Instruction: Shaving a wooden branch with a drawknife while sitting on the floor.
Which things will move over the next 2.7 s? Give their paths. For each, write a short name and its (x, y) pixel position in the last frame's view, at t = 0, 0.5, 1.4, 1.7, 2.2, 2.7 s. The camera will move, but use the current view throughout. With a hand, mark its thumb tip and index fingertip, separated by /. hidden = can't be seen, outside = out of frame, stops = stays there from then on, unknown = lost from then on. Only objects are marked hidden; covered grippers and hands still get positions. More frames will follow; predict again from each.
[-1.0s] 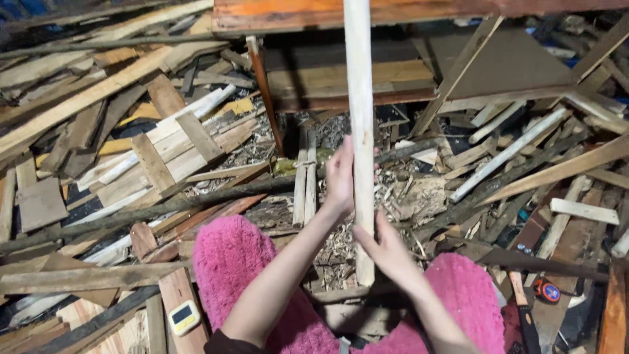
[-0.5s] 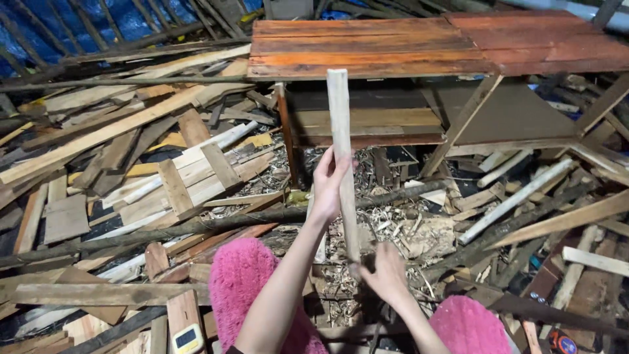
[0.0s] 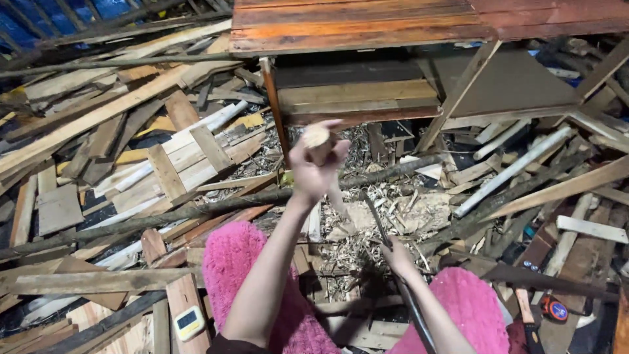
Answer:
pale peeled wooden branch: (331, 182) (322, 189) (333, 183) (337, 182) (344, 186) (352, 188)
long dark hooked knife: (395, 267) (403, 245) (366, 254) (363, 253) (369, 258) (375, 264)
left hand: (339, 141)/(340, 127) (326, 148)/(315, 126) (311, 175)/(303, 122) (319, 178)/(302, 117) (321, 181)/(305, 119) (326, 179)/(314, 119)
right hand: (379, 247)/(384, 241) (391, 218)/(389, 225) (364, 281)/(354, 263) (365, 278)/(361, 263) (368, 273)/(360, 259) (374, 263)/(366, 262)

